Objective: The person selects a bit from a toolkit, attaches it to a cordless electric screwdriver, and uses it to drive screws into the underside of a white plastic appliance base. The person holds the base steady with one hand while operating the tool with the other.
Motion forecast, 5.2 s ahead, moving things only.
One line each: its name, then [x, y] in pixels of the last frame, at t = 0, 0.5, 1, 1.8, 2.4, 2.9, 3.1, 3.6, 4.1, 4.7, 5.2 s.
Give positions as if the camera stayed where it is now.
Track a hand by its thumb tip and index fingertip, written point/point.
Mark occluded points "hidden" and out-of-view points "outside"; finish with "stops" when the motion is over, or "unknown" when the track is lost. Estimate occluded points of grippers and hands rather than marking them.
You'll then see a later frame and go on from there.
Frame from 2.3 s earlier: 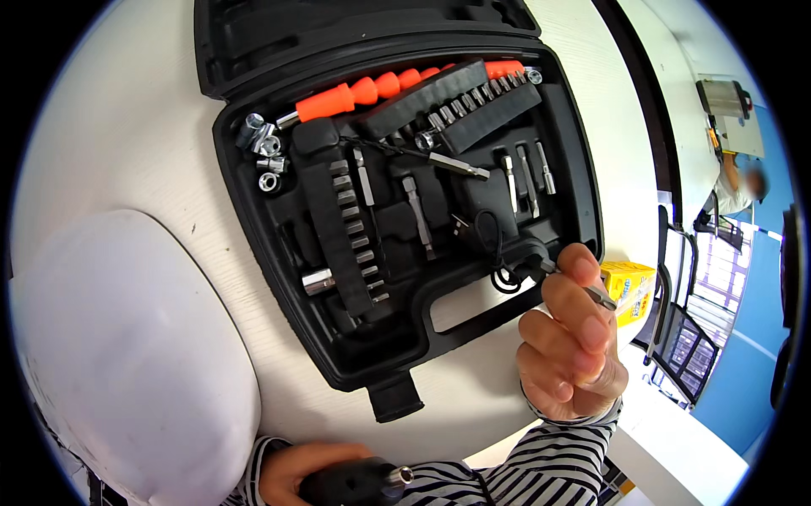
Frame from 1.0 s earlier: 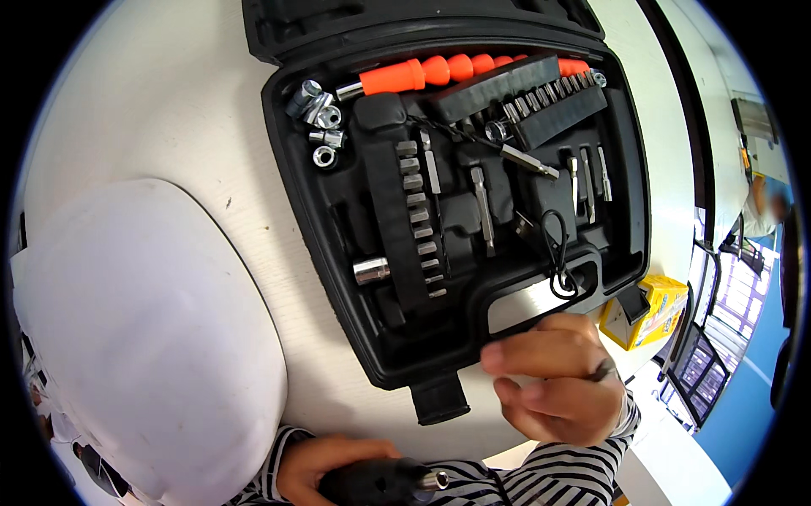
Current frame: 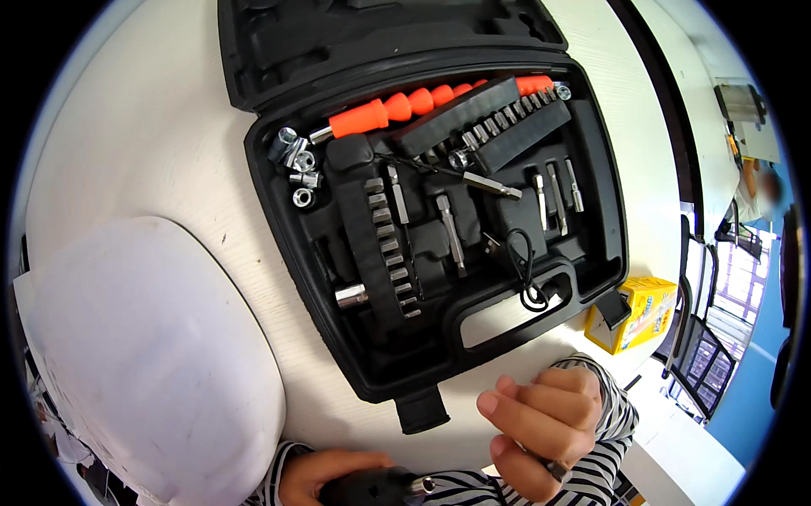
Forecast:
black cordless screwdriver: [370, 491] [385, 474] [389, 468] [399, 471] [398, 475] [400, 475] stops
long Phillips screwdriver bit: [556, 471] [681, 267] [672, 220] [650, 153] [634, 146] hidden hidden hidden hidden hidden hidden
black bit holder strip: [518, 132] [518, 132] [523, 124] [574, 129] [571, 137] [515, 161] stops
black bit holder strip: [457, 118] [457, 118] [457, 118] [457, 118] [457, 118] [457, 118] [457, 118] [470, 120] [478, 124] [466, 275] [478, 257]
left hand: outside/[405, 463] outside/[422, 463] [400, 500]/[428, 460] outside/[432, 466] outside/[429, 471] outside/[429, 474] outside/[426, 477] outside/[428, 472] outside/[429, 474] outside/[435, 471] outside/[436, 473]
right hand: [498, 417]/[505, 435] [625, 300]/[625, 264] [596, 122]/[592, 101] [609, 160]/[589, 137] [612, 149]/[587, 142] [572, 135]/[565, 110] [542, 98]/[528, 66] [527, 125]/[516, 91] [531, 122]/[497, 139] [537, 259]/[513, 314] [544, 205]/[519, 298]

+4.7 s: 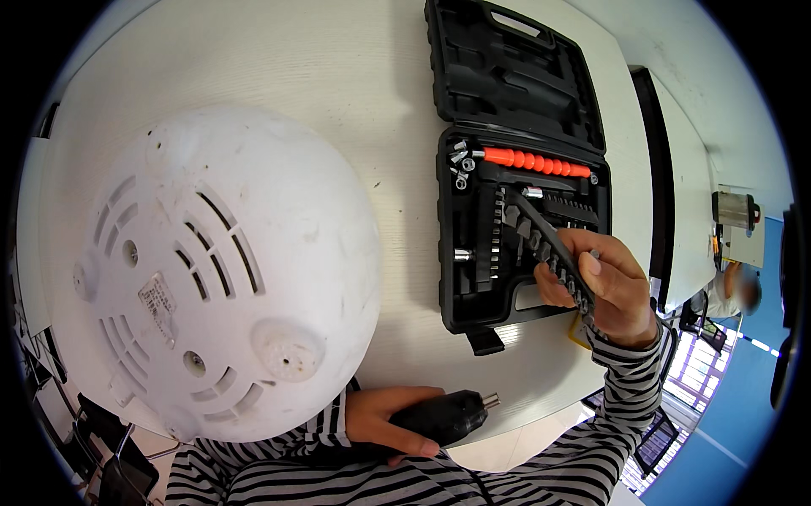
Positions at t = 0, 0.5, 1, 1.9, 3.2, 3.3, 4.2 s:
black cordless screwdriver: [428, 421] [428, 422] [428, 422] [425, 422] [422, 419] [430, 419] [417, 434]
slim silver screwdriver bit: hidden hidden hidden hidden [580, 249] [599, 247] [471, 379]
black bit holder strip: [550, 248] [550, 245] [547, 242] [542, 183] stops
left hand: [436, 451]/[446, 428] [436, 452]/[446, 430] [435, 452]/[445, 429] [429, 451]/[440, 429] [423, 451]/[445, 420] [430, 451]/[452, 421] [391, 467]/[471, 420]
right hand: [585, 243]/[555, 281] [585, 228]/[557, 275] [582, 229]/[552, 265] [587, 177]/[584, 179] [573, 256]/[577, 238] [589, 256]/[593, 246] [476, 381]/[476, 361]

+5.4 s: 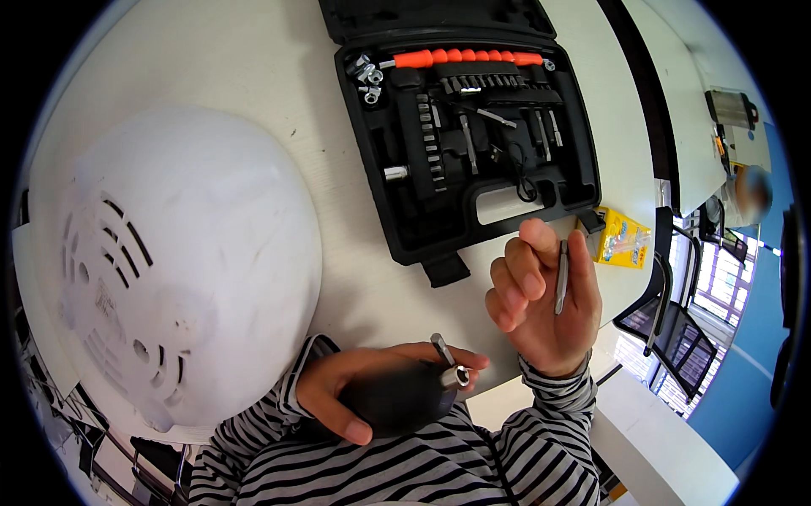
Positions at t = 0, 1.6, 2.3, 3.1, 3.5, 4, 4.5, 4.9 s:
black cordless screwdriver: [393, 400] [419, 409] [415, 405] [342, 412] [336, 398] [363, 405] [400, 400] [410, 411]
long Phillips screwdriver bit: [444, 350] hidden [466, 350] [407, 338] [413, 331] [435, 330] [455, 328] hidden
slim silver screwdriver bit: [561, 278] [539, 249] [494, 255] [552, 123] hidden hidden hidden hidden
left hand: [362, 447]/[471, 369] [409, 444]/[500, 372] [397, 444]/[471, 388] [309, 431]/[446, 381] [280, 404]/[447, 324] [350, 423]/[478, 365] [399, 427]/[474, 393] [375, 428]/[448, 390]
right hand: [580, 228]/[516, 211] [582, 169]/[538, 222] [517, 176]/[468, 232] [529, 117]/[550, 114] [536, 111]/[540, 101] [552, 123]/[548, 115] [567, 136]/[560, 117] [581, 144]/[573, 127]

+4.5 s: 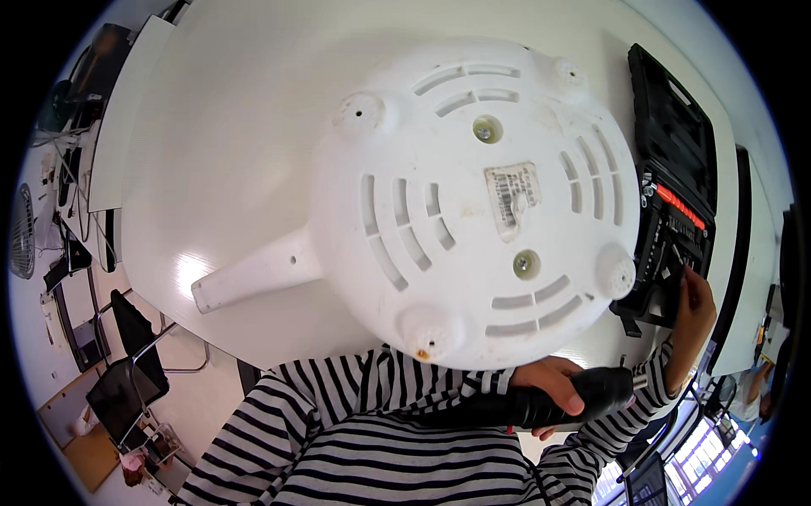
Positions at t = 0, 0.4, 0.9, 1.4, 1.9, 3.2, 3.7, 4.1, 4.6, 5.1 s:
black cordless screwdriver: [551, 402] [556, 413] [599, 402] [594, 408] [551, 379] outside [541, 492] [540, 435] [503, 437] [541, 394]
long Phillips screwdriver bit: [622, 362] hidden hidden hidden [620, 360] outside [589, 443] [479, 445] [456, 419] hidden
left hand: [573, 416]/[589, 417] [553, 413]/[571, 409] [551, 396]/[574, 387] [545, 403]/[570, 392] [552, 367]/[616, 373] outside outside/[626, 445] [441, 445]/[474, 443] [321, 428]/[355, 447] [420, 377]/[457, 370]
right hand: [687, 279]/[688, 265] [690, 289]/[690, 275] [690, 290]/[691, 277] [690, 294]/[693, 271] [682, 268]/[684, 248] [686, 251]/[689, 232] [467, 504]/[558, 426] [484, 461]/[559, 401] [493, 461]/[529, 410] [505, 439]/[534, 369]

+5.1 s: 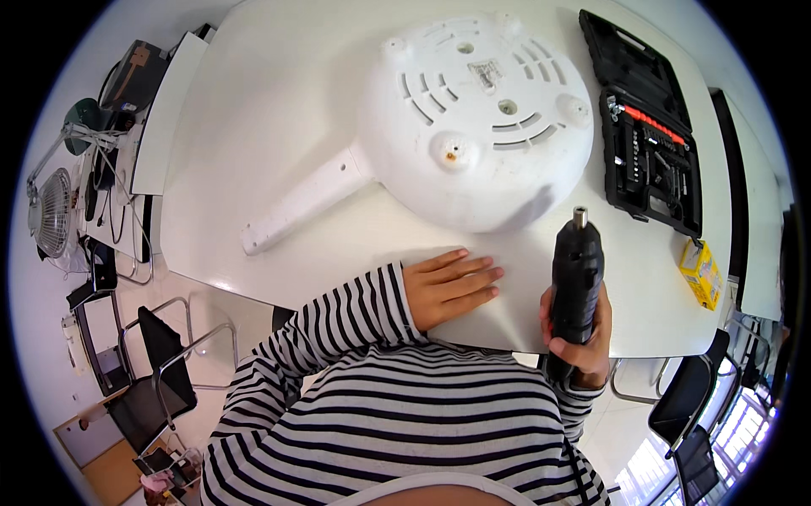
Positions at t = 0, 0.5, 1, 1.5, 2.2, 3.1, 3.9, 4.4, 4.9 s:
black cordless screwdriver: [574, 291] [576, 291] [560, 293] [561, 298] [524, 329] [492, 369] [488, 337] [509, 333] [562, 332]
long Phillips screwdriver bit: hidden hidden hidden hidden [466, 217] [426, 334] hidden hidden [548, 188]
left hand: [458, 300]/[492, 285] [361, 370]/[391, 367] [455, 330]/[457, 316] [445, 358]/[447, 349] [453, 221]/[465, 190] [401, 340]/[410, 313] [418, 349]/[454, 283] [453, 314]/[505, 256] [452, 301]/[472, 259]
right hand: [550, 346]/[561, 270] [560, 334]/[562, 262] [546, 329]/[556, 255] [544, 343]/[549, 263] [514, 396]/[517, 297] [511, 413]/[485, 331] [555, 408]/[525, 351] [523, 408]/[498, 382] [543, 420]/[523, 383]

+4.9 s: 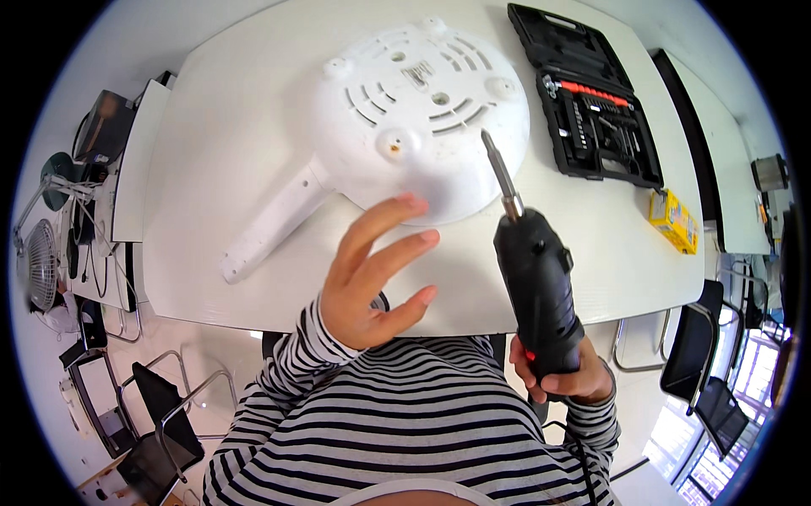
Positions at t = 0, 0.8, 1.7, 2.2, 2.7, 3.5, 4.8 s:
black cordless screwdriver: [541, 297] [520, 286] [428, 325] [462, 280] [502, 278] [513, 286] [484, 295]
white electric pan with handle: [421, 116] [421, 116] [421, 116] [421, 116] [421, 116] [428, 119] [357, 92]
long Phillips screwdriver bit: [497, 164] [465, 158] [276, 224] [365, 148] [451, 151] [465, 164] [436, 182]
left hand: [423, 283]/[431, 233] [440, 313]/[451, 246] [453, 345]/[488, 312] [470, 372]/[494, 264] [465, 361]/[480, 254] [344, 200]/[340, 182] [300, 188]/[262, 149]
right hand: [543, 388]/[515, 356] [529, 381]/[498, 345] [478, 408]/[469, 361] [490, 377]/[481, 343] [500, 373]/[490, 338] [511, 378]/[499, 335] [487, 383]/[492, 341]

